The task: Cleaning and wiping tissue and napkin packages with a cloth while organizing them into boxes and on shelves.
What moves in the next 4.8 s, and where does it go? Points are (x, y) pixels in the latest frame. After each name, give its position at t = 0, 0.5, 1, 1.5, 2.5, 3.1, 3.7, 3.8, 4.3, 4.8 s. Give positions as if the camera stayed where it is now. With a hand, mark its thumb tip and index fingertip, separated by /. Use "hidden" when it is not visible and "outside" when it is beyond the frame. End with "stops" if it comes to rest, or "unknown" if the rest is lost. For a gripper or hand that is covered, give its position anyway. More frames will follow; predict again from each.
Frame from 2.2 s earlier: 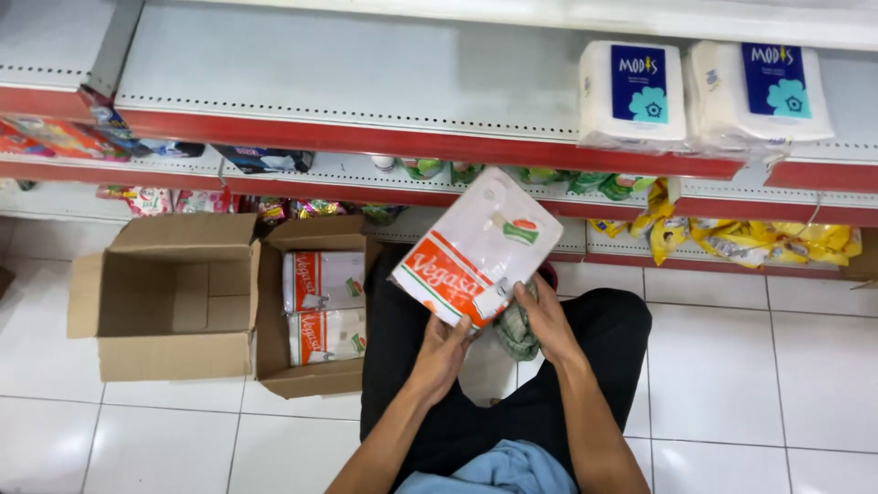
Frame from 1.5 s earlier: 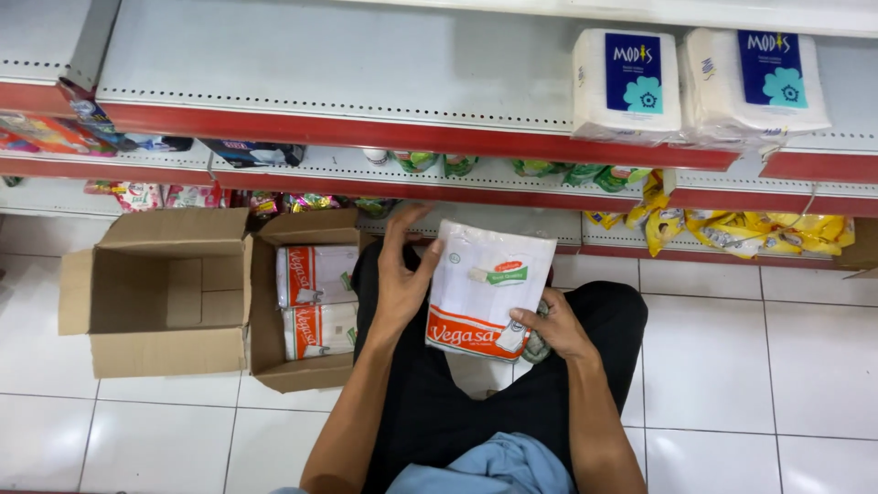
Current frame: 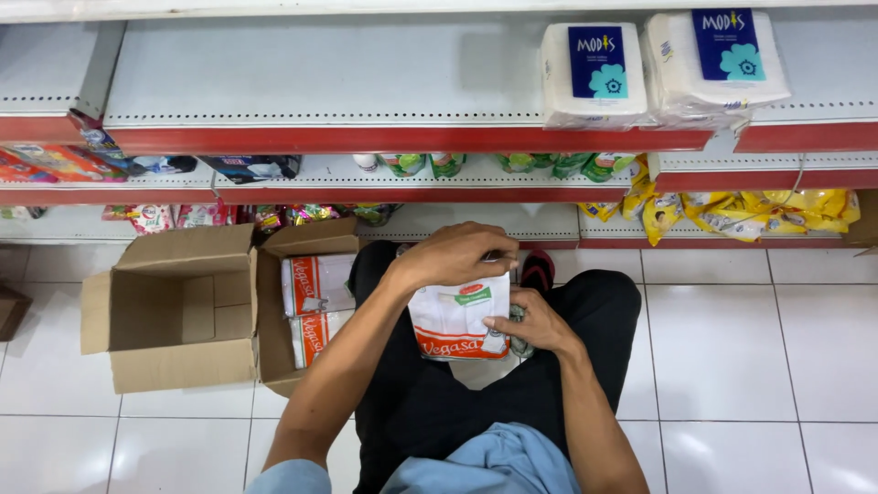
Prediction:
white and orange Vegasa pack with price sticker: (460, 309) (472, 301) (473, 297) (470, 285) (489, 302) (472, 290) (464, 268) (461, 263) (488, 271) (471, 252)
green checked cloth: (520, 338) (532, 340) (534, 335) (572, 271) (446, 235) (521, 221) (413, 295) (410, 317) (465, 218) (401, 308)
left hand: (515, 269)/(513, 260) (414, 227)/(461, 215) (401, 238)/(458, 228) (423, 236)/(462, 228) (441, 244)/(471, 230) (429, 230)/(477, 221) (435, 240)/(468, 231) (437, 240)/(472, 234) (446, 240)/(491, 248) (423, 255)/(456, 250)
right hand: (485, 325)/(485, 311) (503, 313)/(496, 300) (505, 292)/(496, 289) (599, 247)/(585, 239) (425, 278)/(429, 236) (518, 233)/(570, 187) (438, 358)/(412, 307) (443, 369)/(411, 330) (480, 258)/(484, 208) (433, 342)/(409, 298)

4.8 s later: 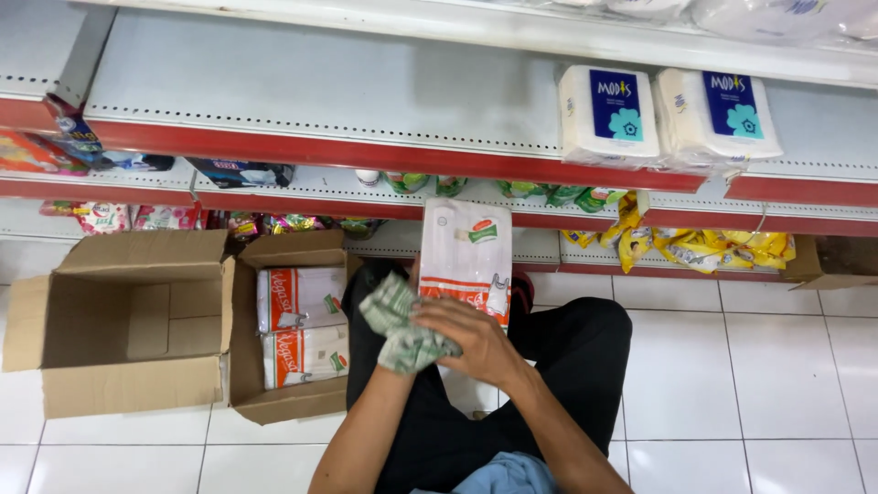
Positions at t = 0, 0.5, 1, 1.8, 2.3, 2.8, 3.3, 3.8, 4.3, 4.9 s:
white and orange Vegasa pack with price sticker: (465, 268) (473, 286) (468, 257) (463, 270) (435, 255) (460, 261) (484, 277) (489, 289) (474, 268) (460, 266)
green checked cloth: (405, 325) (461, 229) (442, 331) (484, 306) (476, 301) (527, 318) (446, 339) (443, 248) (492, 329) (437, 311)
left hand: (418, 269)/(449, 265) (427, 260)/(467, 259) (406, 250)/(462, 245) (411, 262)/(454, 251) (387, 259)/(427, 240) (414, 257)/(447, 252) (429, 262)/(466, 251) (439, 263)/(483, 265) (417, 238)/(475, 236) (405, 242)/(461, 247)
right hand: (435, 361)/(415, 314) (477, 267)/(481, 205) (461, 347)/(453, 312) (495, 322)/(500, 289) (477, 336)/(491, 293) (509, 318)/(512, 298) (457, 377)/(460, 332) (439, 288)/(450, 240) (512, 334)/(515, 310) (444, 335)/(444, 296)

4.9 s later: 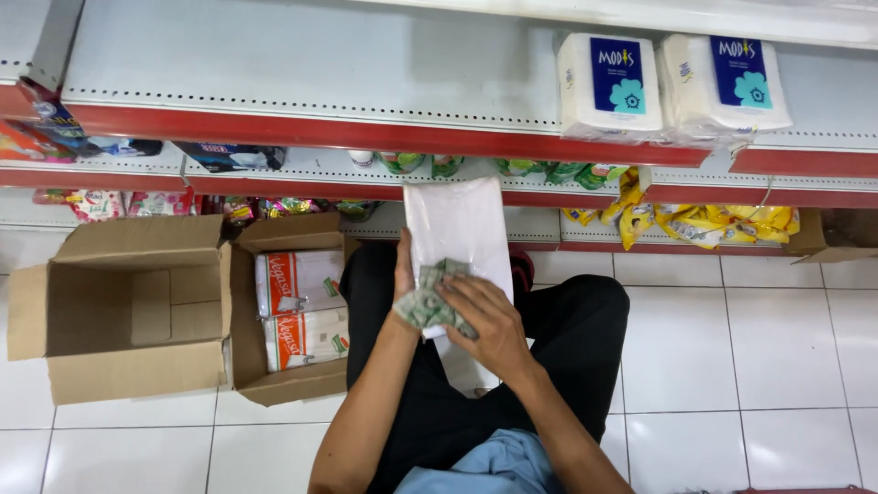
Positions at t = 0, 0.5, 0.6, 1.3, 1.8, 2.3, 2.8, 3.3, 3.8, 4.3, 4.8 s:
white and orange Vegasa pack with price sticker: (460, 252) (480, 268) (484, 273) (471, 262) (450, 252) (488, 244) (471, 247) (482, 189) (488, 106) (502, 88) (503, 71)
green checked cloth: (436, 298) (537, 248) (527, 205) (529, 285) (511, 285) (539, 323) (476, 328) (595, 316) (573, 317) (567, 313) (562, 313)
left hand: (403, 229)/(461, 233) (433, 237)/(480, 242) (438, 241)/(485, 248) (415, 232)/(466, 230) (400, 232)/(445, 224) (430, 238)/(454, 230) (448, 287)/(478, 277) (444, 249)/(471, 233) (468, 157)/(447, 134) (478, 148)/(444, 108) (483, 132)/(450, 103)
right hand: (444, 322)/(443, 283) (536, 265)/(549, 234) (529, 226)/(549, 192) (544, 302)/(550, 275) (501, 297)/(516, 273) (527, 306)/(527, 290) (482, 354)/(487, 318) (594, 314)/(598, 298) (569, 313)/(574, 304) (562, 312)/(568, 303) (555, 313)/(565, 302)

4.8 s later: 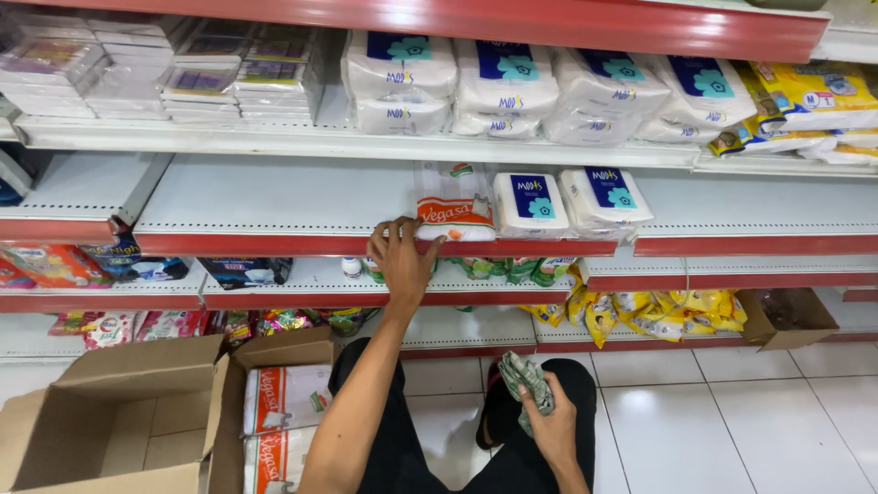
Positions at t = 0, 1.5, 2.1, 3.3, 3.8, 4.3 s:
white and orange Vegasa pack with price sticker: (454, 200) (434, 207) stops
green checked cloth: (527, 387) (483, 396) (464, 394) hidden hidden hidden
white and orange Vegasa pack: (288, 398) (288, 398) (284, 384) (358, 305) (402, 345) (423, 338)
left hand: (444, 240)/(419, 222) (277, 439)/(247, 435) (280, 406)/(255, 409) (364, 393)/(361, 360) (354, 369)/(413, 343) (365, 363)/(413, 344)
right hand: (520, 387)/(528, 377) (476, 400)/(488, 386) (458, 400)/(470, 384) unknown

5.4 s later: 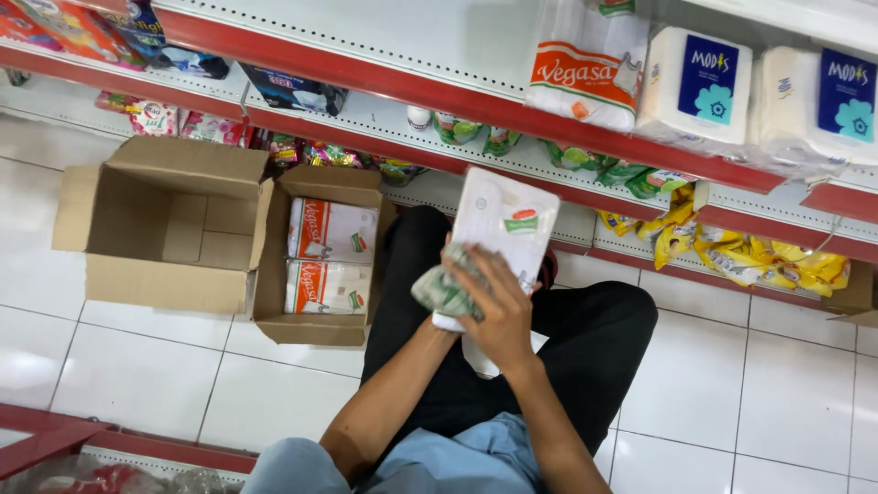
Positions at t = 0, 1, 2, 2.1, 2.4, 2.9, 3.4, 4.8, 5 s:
green checked cloth: (450, 284) (457, 226) (499, 292) (476, 318) (491, 276) (503, 239) (460, 268) (490, 322) (542, 312)
white and orange Vegasa pack: (494, 247) (502, 255) (481, 236) (479, 236) (494, 246) (503, 256) (506, 258) (506, 242) (508, 250)
left hand: (460, 234)/(507, 225) (469, 233)/(506, 224) (439, 229)/(492, 221) (442, 229)/(494, 222) (455, 231)/(502, 228) (475, 246)/(505, 245) (463, 251)/(497, 249) (478, 233)/(518, 232) (467, 224)/(526, 224)
right hand: (448, 307)/(450, 262) (466, 246)/(471, 200) (505, 311)/(501, 273) (482, 330)/(474, 296) (490, 298)/(489, 259) (506, 259)/(514, 217) (473, 282)/(459, 249) (500, 342)/(518, 304) (513, 332)/(533, 294)

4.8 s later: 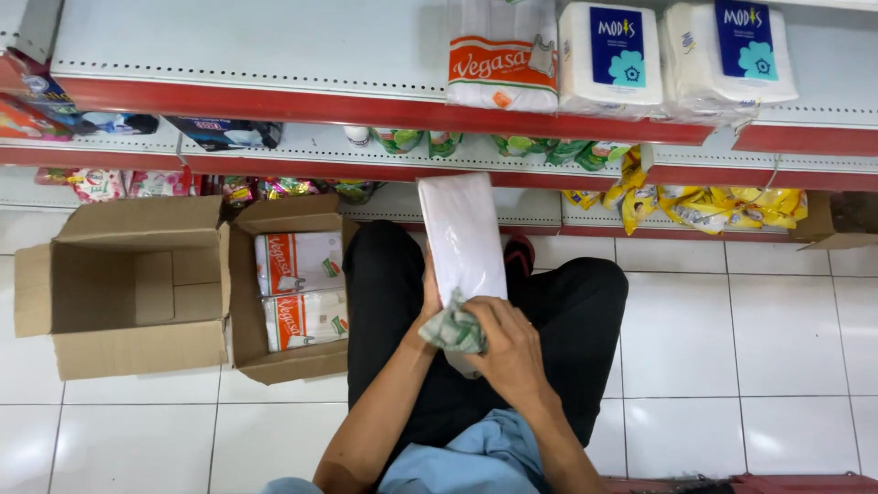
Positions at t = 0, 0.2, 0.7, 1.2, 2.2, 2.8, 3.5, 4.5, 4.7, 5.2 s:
green checked cloth: (454, 328) (501, 308) (424, 317) (426, 312) (425, 345) (418, 281) (503, 204) (510, 255) (487, 285) (530, 281)
white and orange Vegasa pack: (464, 247) (464, 254) (462, 252) (455, 248) (476, 258) (471, 254) (477, 268) (468, 260) (431, 245) (480, 219)
left hand: (434, 244)/(475, 235) (419, 237)/(478, 226) (402, 239)/(459, 224) (408, 241)/(458, 228) (439, 243)/(477, 245) (406, 258)/(446, 258) (429, 234)/(475, 233) (426, 243)/(467, 234) (383, 238)/(428, 216) (401, 247)/(414, 225)
right hand: (468, 345)/(477, 305) (478, 333)/(490, 293) (426, 350)/(421, 309) (431, 336)/(433, 295) (443, 366)/(421, 337) (426, 308)/(420, 272) (501, 228)/(510, 199) (505, 271)/(520, 246) (476, 300)/(491, 271) (513, 292)/(539, 264)

